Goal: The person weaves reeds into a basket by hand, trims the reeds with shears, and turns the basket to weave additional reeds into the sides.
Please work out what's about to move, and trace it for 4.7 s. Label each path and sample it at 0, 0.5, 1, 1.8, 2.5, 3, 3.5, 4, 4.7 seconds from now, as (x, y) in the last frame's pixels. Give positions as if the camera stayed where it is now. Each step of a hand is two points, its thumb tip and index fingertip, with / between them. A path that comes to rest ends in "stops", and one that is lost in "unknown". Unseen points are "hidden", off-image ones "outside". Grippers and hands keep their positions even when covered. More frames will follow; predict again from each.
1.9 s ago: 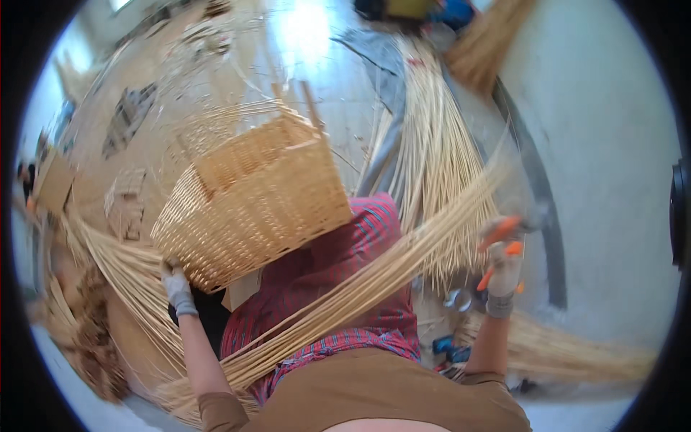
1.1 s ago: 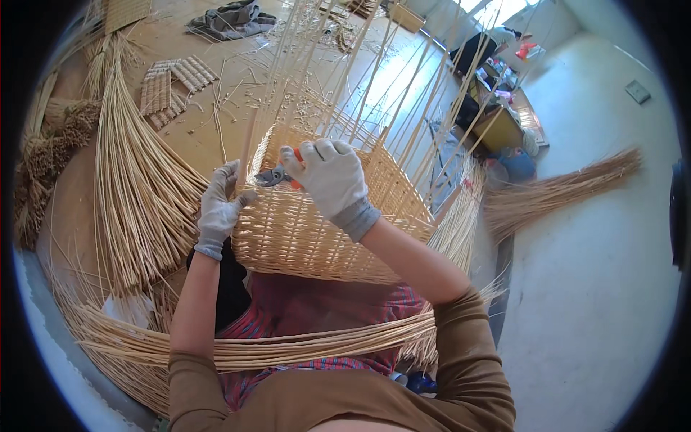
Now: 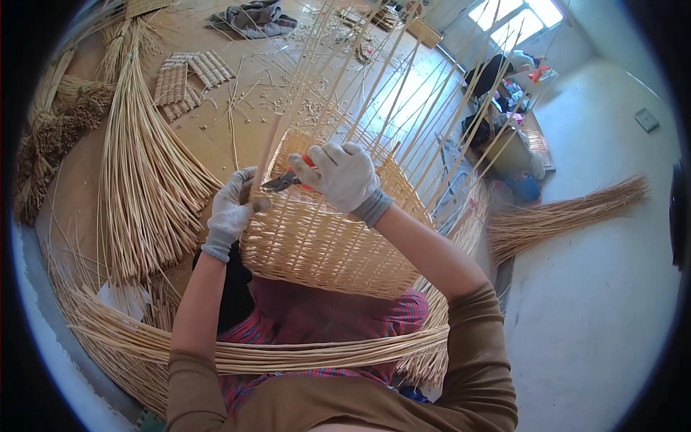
woven wicker basket: (329, 225) (325, 226) (356, 237) (356, 237) (356, 237) (337, 221) (342, 230) (345, 230) (350, 231)
orange-handled shears: (292, 178) (288, 179) (430, 370) hidden hidden hidden hidden hidden hidden
single long reed: hidden hidden hidden (280, 334) (437, 273) (485, 201) (467, 216) (468, 213) (469, 280)
left hand: (273, 202)/(259, 171) (266, 205)/(251, 174) (281, 244)/(281, 225) (347, 306)/(351, 306) (329, 277)/(337, 271) (386, 247)/(405, 222) (391, 256)/(399, 233) (390, 257)/(405, 234) (374, 254)/(386, 230)
right hand: (309, 173)/(295, 159) (316, 172)/(309, 156) (420, 358)/(419, 360) (439, 363)/(439, 360) (455, 286)/(462, 268) (406, 229)/(418, 225) (458, 244)/(435, 227) (436, 229)/(435, 223) (482, 273)/(482, 273)

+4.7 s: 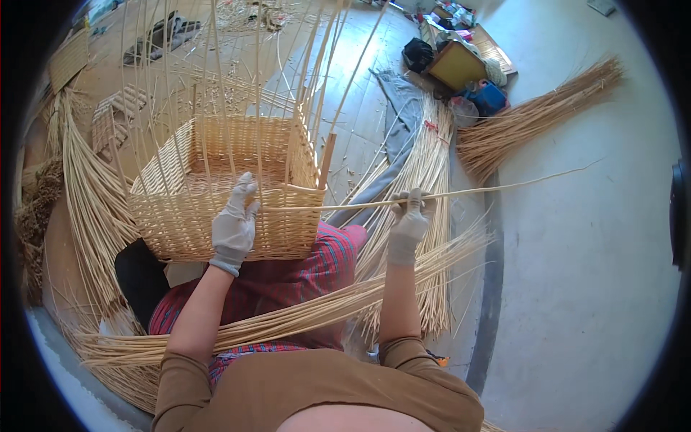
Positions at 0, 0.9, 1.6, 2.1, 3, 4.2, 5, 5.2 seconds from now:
single long reed: (389, 202) (393, 181) (368, 146) (366, 185) (223, 193) (282, 194) (288, 198) (294, 195)
left hand: (256, 204)/(250, 174) (290, 183)/(285, 175) (300, 185)/(289, 197) (322, 203)/(327, 159) (211, 169)/(223, 176) (263, 188)/(267, 172) (255, 214)/(258, 179) (232, 221)/(230, 200)
right hand: (414, 189)/(417, 190) (427, 164)/(427, 161) (387, 124)/(384, 119) (407, 173)/(396, 165) (292, 189)/(310, 169) (283, 208)/(290, 192) (257, 266)/(260, 234) (249, 318)/(245, 307)

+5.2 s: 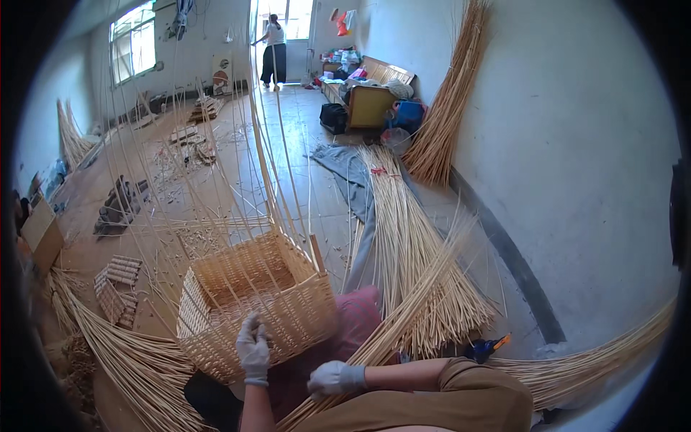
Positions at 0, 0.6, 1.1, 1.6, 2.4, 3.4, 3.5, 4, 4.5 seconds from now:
single long reed: hidden (342, 329) (370, 264) (343, 268) (334, 261) (318, 254) (346, 243) (309, 254) (345, 244)
left hand: (266, 327)/(256, 312) (254, 390)/(253, 383) (290, 329)/(291, 322) (265, 317)/(254, 302) (293, 285)/(279, 285) (287, 280)/(285, 294) (292, 278)/(290, 292) (271, 277)/(283, 286) (266, 295)/(266, 286)
right hand: (319, 394)/(312, 388) (384, 292)/(382, 289) (366, 278)/(360, 272) (387, 244)/(389, 242) (372, 247)/(372, 244) (325, 232)/(320, 238) (353, 236)/(343, 249) (313, 252)/(309, 263) (351, 241)/(342, 252)

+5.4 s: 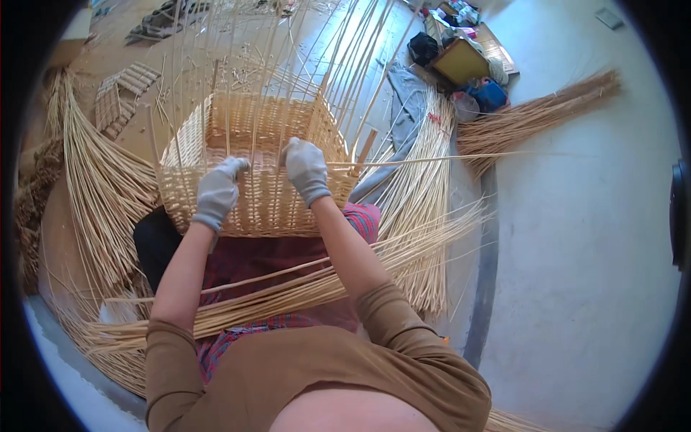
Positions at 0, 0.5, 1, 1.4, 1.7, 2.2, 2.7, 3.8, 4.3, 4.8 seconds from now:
single long reed: (394, 162) (394, 162) (394, 162) (394, 162) (394, 162) (394, 162) (394, 162) (394, 162) (418, 157) (361, 94)
single long reed: (275, 274) (295, 246) (398, 194) (407, 181) (398, 180) (402, 164) (310, 60) (374, 130) (414, 158) (439, 162)
left hand: (231, 173)/(245, 161) (219, 200)/(229, 184) (262, 216)/(267, 210) (230, 174)/(233, 169) (231, 182)/(236, 175) (283, 179)/(276, 172) (284, 159)/(277, 172) (275, 150)/(281, 157) (280, 153)/(276, 153) (326, 161)/(318, 167)
right hand: (282, 139)/(286, 150) (305, 252)/(306, 249) (356, 196)/(358, 180) (385, 175)/(390, 173) (362, 173)/(362, 174) (359, 167)/(362, 165) (290, 75)/(300, 52) (336, 149)/(325, 156) (370, 155)/(362, 158) (348, 94)/(346, 88)

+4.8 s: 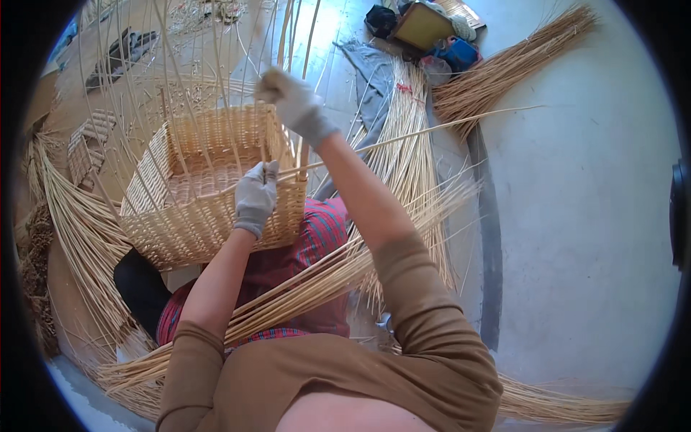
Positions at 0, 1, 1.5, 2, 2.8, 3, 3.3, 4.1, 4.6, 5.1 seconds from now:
woven wicker basket: (213, 186) (217, 190) (215, 189) (206, 187) (184, 204) (184, 204) (188, 197) (195, 194) (194, 188) (189, 190)
single long reed: (268, 92) (372, 139) (190, 206) (393, 59) (209, 226) (268, 212) (310, 200) (320, 188) (226, 119) (253, 114)
single long reed: (389, 140) (341, 167) stops
left hand: (273, 166)/(268, 175) (293, 186)/(295, 145) (225, 177)/(230, 161) (321, 116)/(319, 82) (127, 257)/(127, 254) (181, 248)/(187, 240) (173, 214)/(160, 190) (207, 182)/(208, 188) (215, 190)/(208, 200) (214, 185)/(207, 201)
right hand: (272, 92)/(267, 87) (377, 131)/(374, 123) (290, 158)/(297, 134) (282, 150)/(296, 142) (327, 195)/(328, 182) (251, 228)/(250, 217) (298, 187)/(302, 183) (281, 191)/(286, 184) (230, 136)/(224, 124) (268, 140)/(254, 145)

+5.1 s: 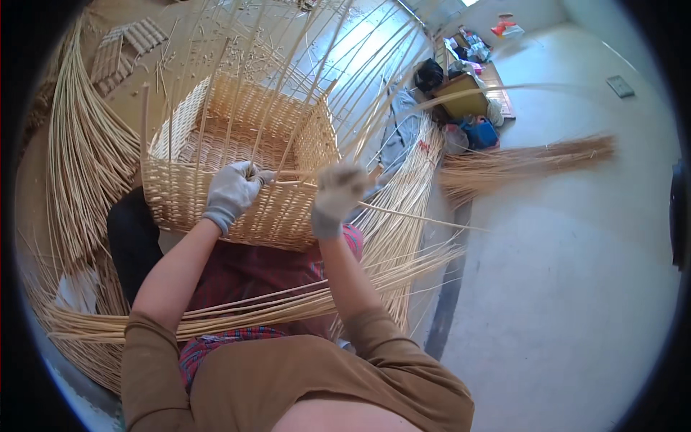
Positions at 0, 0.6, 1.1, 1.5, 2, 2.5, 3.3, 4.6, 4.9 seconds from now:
woven wicker basket: (243, 164) (251, 174) (273, 177) (257, 173) (265, 174) (258, 181) (237, 171) stops
single long reed: (362, 140) (324, 153) (393, 212) (402, 216) (408, 201) (396, 203) stops
single long reed: (394, 213) (394, 213) (398, 210) (354, 105) (399, 215) stops
left hand: (269, 173)/(251, 183) (260, 159)/(256, 167) (276, 163)/(264, 152) (304, 172)/(294, 183) (317, 175)/(304, 182) (293, 200)/(287, 184) (210, 191)/(223, 157) (189, 178)/(189, 150) (199, 174)/(200, 149)
right hand: (358, 167)/(338, 163) (307, 169)/(294, 173) (367, 199)/(371, 199) (326, 115)/(337, 91) (401, 196)/(389, 194) (289, 256)/(286, 240) (242, 179)/(251, 174) (349, 209)/(353, 207) (336, 211)/(339, 209)

